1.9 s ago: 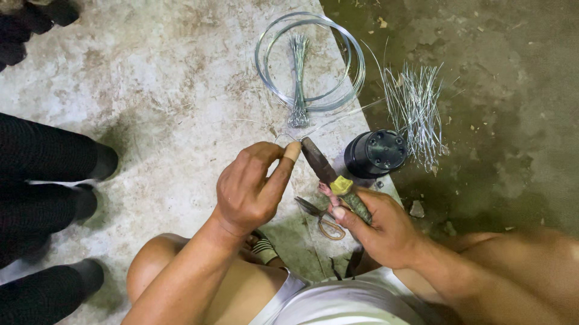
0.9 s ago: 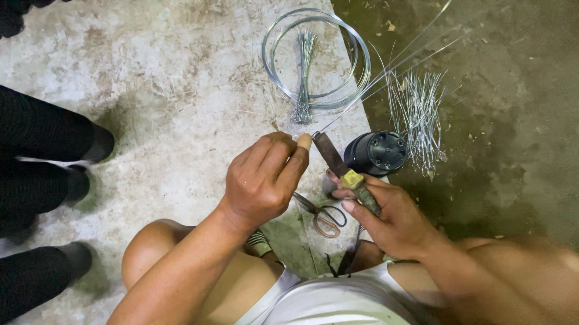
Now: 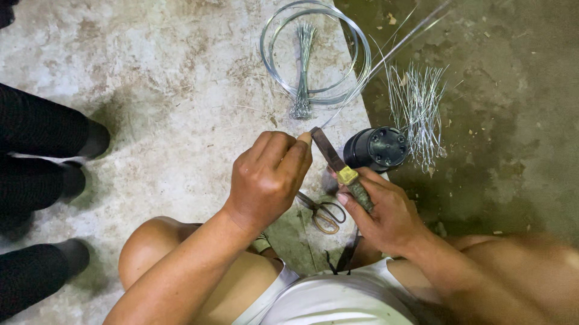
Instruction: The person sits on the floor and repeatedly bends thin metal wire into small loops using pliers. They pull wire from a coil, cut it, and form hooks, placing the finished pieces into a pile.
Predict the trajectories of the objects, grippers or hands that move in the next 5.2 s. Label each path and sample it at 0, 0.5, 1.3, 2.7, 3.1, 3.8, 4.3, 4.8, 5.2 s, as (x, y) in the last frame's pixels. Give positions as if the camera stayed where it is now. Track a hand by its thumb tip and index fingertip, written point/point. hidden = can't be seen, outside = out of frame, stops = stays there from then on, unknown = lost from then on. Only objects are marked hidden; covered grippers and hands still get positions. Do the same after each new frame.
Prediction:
hooked multi-strand wire piece: (364, 86) (350, 81) (351, 85) (353, 87) (357, 87) (360, 95) (365, 104) (366, 101) (366, 107)
left hand: (304, 145)/(303, 141) (305, 144)/(302, 140) (307, 143)/(304, 137) (303, 140)/(308, 145) (302, 142)/(310, 148) (304, 145)/(312, 153) (304, 144)/(314, 152) (306, 147)/(313, 156) (308, 150)/(314, 159)
right hand: (343, 197)/(337, 177) (343, 192)/(340, 180) (343, 189)/(340, 172) (341, 189)/(335, 174) (341, 189)/(335, 173) (341, 189)/(338, 174) (343, 185)/(343, 168) (343, 191)/(338, 177) (344, 187)/(343, 166)

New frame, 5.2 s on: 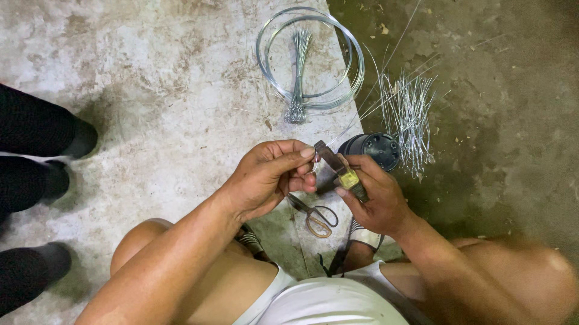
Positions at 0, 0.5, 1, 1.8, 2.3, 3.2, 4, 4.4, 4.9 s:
pliers with yellow and pink handles: (346, 178) (344, 171) (344, 172) (345, 175) (345, 174) (341, 173) (380, 141) (373, 144) (381, 145)
hooked multi-strand wire piece: (363, 112) (357, 106) (358, 103) (359, 108) (359, 115) (358, 110) (360, 119) (366, 127) (375, 148)
left hand: (306, 152)/(312, 161) (310, 151)/(305, 132) (306, 149)/(309, 134) (307, 148)/(305, 142) (308, 147)/(306, 144) (303, 149)/(302, 149) (301, 152)/(308, 149) (304, 155)/(309, 151) (315, 174)/(320, 182)
right hand: (339, 190)/(338, 169) (338, 189)/(336, 172) (336, 194)/(331, 184) (341, 194)/(335, 179) (341, 194)/(334, 175) (339, 193)/(332, 176) (374, 155)/(389, 145) (368, 162)/(382, 153) (329, 167)/(320, 170)

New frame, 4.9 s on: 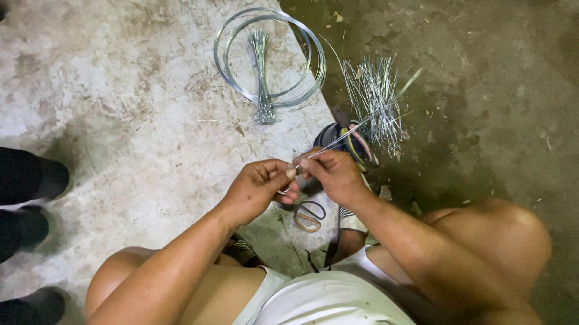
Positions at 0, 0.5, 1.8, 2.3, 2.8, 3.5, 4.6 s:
hooked multi-strand wire piece: (344, 136) (343, 143) (301, 115) (332, 130) (358, 90) (284, 120) (230, 143)
left hand: (290, 172)/(297, 179) (296, 178)/(300, 188) (284, 161)/(287, 162) (306, 177)/(300, 161) (306, 188)/(305, 176) (297, 155)/(301, 155) (213, 103)/(212, 107)
right hand: (304, 162)/(296, 167) (326, 154)/(315, 164) (331, 141)/(325, 128) (310, 155)/(306, 157) (364, 128)/(356, 133) (308, 170)/(300, 179) (307, 216)/(300, 211)

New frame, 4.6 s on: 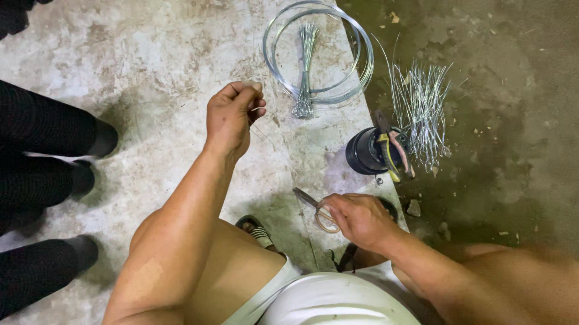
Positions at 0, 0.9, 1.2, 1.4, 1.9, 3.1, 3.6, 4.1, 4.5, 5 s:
hooked multi-strand wire piece: (267, 126) (312, 99) (314, 149) (292, 123) (446, 84) hidden hidden hidden hidden hidden
single long wire strand: hidden hidden hidden hidden hidden hidden (317, 134) (309, 113) (314, 155) (335, 145)
left hand: (256, 86)/(255, 90) (238, 84)/(246, 82) (308, 126)/(319, 128) (267, 92)/(279, 94) (210, 69)/(221, 68) (205, 59)/(211, 49) (254, 84)/(259, 86) (271, 102)/(283, 106) (204, 84)/(228, 73) (338, 161)/(338, 164)
right hand: (331, 208)/(325, 203) (351, 168)/(343, 162) (338, 184)/(330, 179) (347, 178)/(340, 175) (442, 123)/(436, 122) (326, 108)/(330, 87) (336, 108)/(340, 105) (327, 100)/(332, 83) (355, 120)/(360, 110) (392, 93)/(407, 79)

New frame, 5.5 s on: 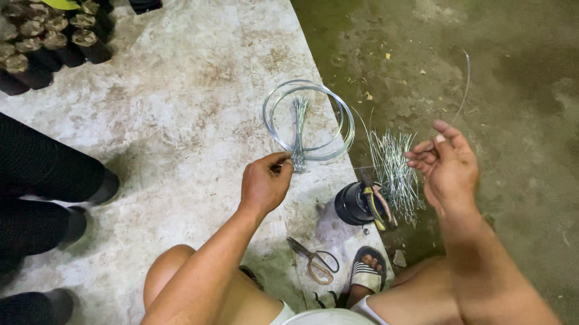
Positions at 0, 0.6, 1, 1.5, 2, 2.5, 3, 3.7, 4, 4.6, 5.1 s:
single long wire strand: (362, 168) (342, 211) (293, 171) (290, 163) (313, 163) (328, 179) (330, 187) (331, 177) (327, 180) (318, 179) (292, 199)
left hand: (288, 163)/(288, 158) (238, 132)/(242, 122) (280, 146)/(288, 139) (265, 141)/(278, 137) (309, 168)/(316, 161) (322, 186)/(327, 192) (325, 194)/(330, 195) (325, 189)/(333, 186) (322, 183)/(331, 191) (314, 173)/(324, 179) (286, 152)/(296, 155)
right hand: (439, 136)/(435, 124) (388, 165)/(383, 147) (346, 182)/(337, 168) (345, 179)/(337, 160) (321, 194)/(320, 171) (338, 182)/(337, 175) (338, 187)/(336, 184) (338, 176)/(339, 167) (334, 179)/(334, 174) (329, 181)/(331, 158) (300, 209)/(296, 205)

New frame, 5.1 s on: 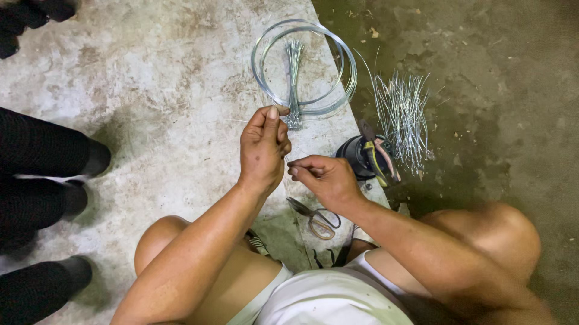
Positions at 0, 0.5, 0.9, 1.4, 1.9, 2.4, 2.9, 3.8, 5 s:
single long wire strand: (286, 162) (289, 155) (309, 156) (317, 155) (303, 141) (261, 126) (297, 150) (274, 128) (330, 166)
left hand: (273, 110)/(286, 112) (239, 104)/(252, 107) (210, 116)/(224, 124) (197, 119)/(208, 126) (204, 109)/(214, 104) (321, 156)/(318, 144) (325, 154)/(322, 145) (321, 154)/(322, 152) (324, 166)/(315, 178)
right hand: (297, 173)/(293, 168) (326, 167)/(326, 162) (363, 165)/(368, 160) (376, 164)/(384, 157) (361, 157)/(360, 154) (339, 148)/(338, 150) (330, 156)/(330, 156) (334, 159)/(330, 160) (337, 175)/(336, 169)

